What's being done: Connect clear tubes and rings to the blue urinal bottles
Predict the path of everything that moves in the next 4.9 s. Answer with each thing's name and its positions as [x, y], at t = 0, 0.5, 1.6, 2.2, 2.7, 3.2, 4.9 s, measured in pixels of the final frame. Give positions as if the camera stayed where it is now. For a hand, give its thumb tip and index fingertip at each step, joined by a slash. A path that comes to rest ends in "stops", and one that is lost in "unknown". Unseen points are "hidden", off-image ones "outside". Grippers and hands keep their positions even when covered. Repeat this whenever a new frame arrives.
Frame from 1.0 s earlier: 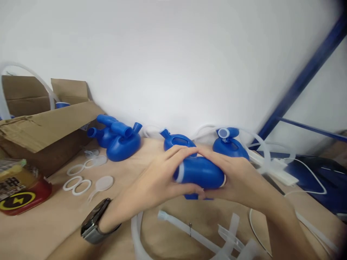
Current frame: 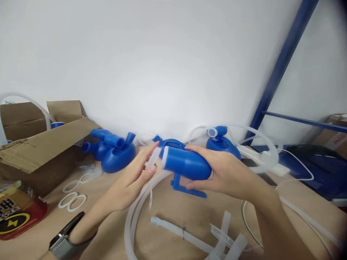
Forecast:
blue receiver cup with hook handle: [187, 163] [196, 169] [193, 172] [187, 168] [186, 158] [179, 151] hidden
clear corrugated tube: [271, 148] [254, 142] [224, 143] [216, 147] [214, 141] [200, 140] hidden
translucent lid with strap: [153, 159] [171, 161] [161, 165] [156, 159] [153, 152] [153, 153] hidden
left hand: [153, 166]/[157, 143] [175, 173]/[186, 148] [169, 164]/[185, 155] [176, 176]/[190, 153] [171, 168]/[182, 170] [172, 160]/[170, 163] unknown
right hand: [183, 185]/[183, 148] [190, 183]/[186, 165] [186, 186]/[183, 169] [183, 174]/[177, 162] [186, 160]/[185, 144] [182, 165]/[179, 156] [207, 149]/[212, 127]

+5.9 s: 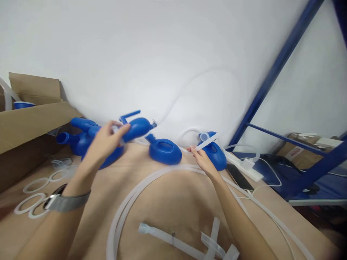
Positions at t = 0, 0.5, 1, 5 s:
blue receiver cup with hook handle: hidden [157, 148] [152, 145] [165, 135]
clear corrugated tube: [217, 69] [201, 98] [149, 104] [168, 91]
translucent lid with strap: hidden [145, 151] [145, 152] [165, 141]
blue urinal bottle with receiver cup: [108, 155] [108, 155] [108, 155] [122, 170]
right hand: [189, 145]/[186, 151] [177, 151]/[178, 151] [160, 156]/[159, 146] [141, 169]/[147, 149]

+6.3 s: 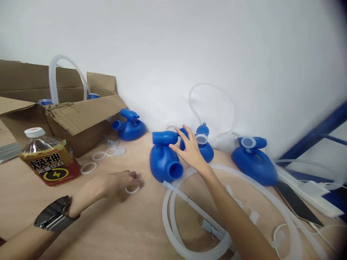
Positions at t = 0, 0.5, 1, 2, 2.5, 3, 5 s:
blue urinal bottle with receiver cup: [164, 162] [166, 161] [167, 162] [166, 160] [168, 161] [168, 167] [172, 156]
white plastic ring: [132, 187] [126, 195] [139, 176] [157, 136] hidden hidden [170, 131]
small translucent ring: [111, 152] [111, 152] [111, 152] [111, 152] [111, 152] [111, 152] [122, 149]
left hand: [120, 199]/[142, 190] [125, 193]/[145, 173] [135, 180]/[144, 171] [158, 140]/[161, 130] [168, 142]/[169, 124] [169, 165]/[176, 148] [123, 156]/[121, 150]
right hand: [170, 145]/[174, 128] [166, 142]/[169, 130] [166, 142]/[168, 130] [169, 141]/[172, 130] [169, 143]/[171, 131] [169, 145]/[169, 134] [151, 158]/[156, 145]

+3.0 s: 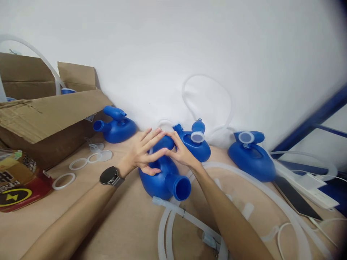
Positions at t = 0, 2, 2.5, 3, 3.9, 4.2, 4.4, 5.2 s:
blue urinal bottle with receiver cup: [159, 177] [164, 160] [165, 161] [166, 161] [167, 160] [166, 161] [163, 162] [167, 165]
small translucent ring: [94, 157] [108, 153] [112, 152] [124, 147] [138, 153] hidden hidden hidden
left hand: [161, 172]/[169, 152] [108, 162]/[107, 154] [113, 156]/[113, 149] [122, 150]/[124, 144] [147, 165]/[155, 148] [150, 179]/[164, 157] [137, 191]/[158, 198] [155, 159]/[159, 148]
right hand: [161, 148]/[160, 134] [140, 164]/[146, 147] [140, 164]/[147, 149] [141, 164]/[146, 147] [143, 162]/[148, 148] [145, 167]/[145, 151] [145, 170]/[145, 158] [144, 171]/[141, 153]

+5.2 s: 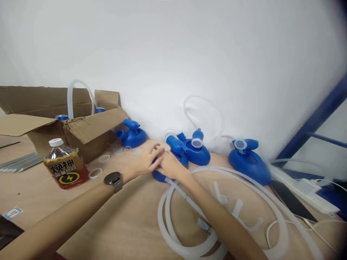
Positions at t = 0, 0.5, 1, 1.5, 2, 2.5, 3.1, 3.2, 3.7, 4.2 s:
white plastic ring: [169, 137] [175, 138] [182, 137] [177, 135] [177, 135] [177, 135] [179, 135] [178, 135] [177, 137] [177, 138]
small translucent ring: hidden hidden hidden hidden [148, 146] [153, 149] [154, 151] [154, 150] hidden hidden
clear corrugated tube with cap: [164, 231] [164, 231] outside [170, 246] [143, 173] [149, 176] [156, 178] [156, 178] [166, 184] [167, 187]
left hand: [162, 157]/[164, 150] [161, 152]/[158, 154] [167, 156]/[165, 146] [177, 169]/[182, 149] [194, 172]/[194, 154] [142, 135]/[136, 128] [154, 154]/[161, 143] [157, 155]/[159, 145] [152, 162]/[157, 155] [155, 162]/[160, 155]
right hand: [153, 167]/[151, 153] [217, 184]/[202, 167] [266, 238]/[248, 212] [231, 180]/[239, 188] [193, 147]/[201, 162] [184, 154]/[185, 148] [181, 162]/[183, 150] [180, 162]/[184, 150] [180, 159]/[183, 151] [178, 159]/[182, 152]

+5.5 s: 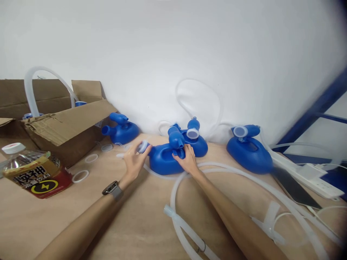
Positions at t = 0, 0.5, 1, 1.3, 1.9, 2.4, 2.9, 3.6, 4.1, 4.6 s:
clear corrugated tube with cap: [163, 177] [160, 176] [155, 176] [156, 177] stops
left hand: [151, 145]/[144, 141] [151, 145]/[146, 142] [141, 155]/[139, 151] [144, 154]/[139, 151] [150, 153]/[141, 144] [151, 146]/[144, 138] [149, 144]/[141, 142] [152, 146]/[152, 148] [154, 148]/[152, 151] [152, 150]/[150, 152]

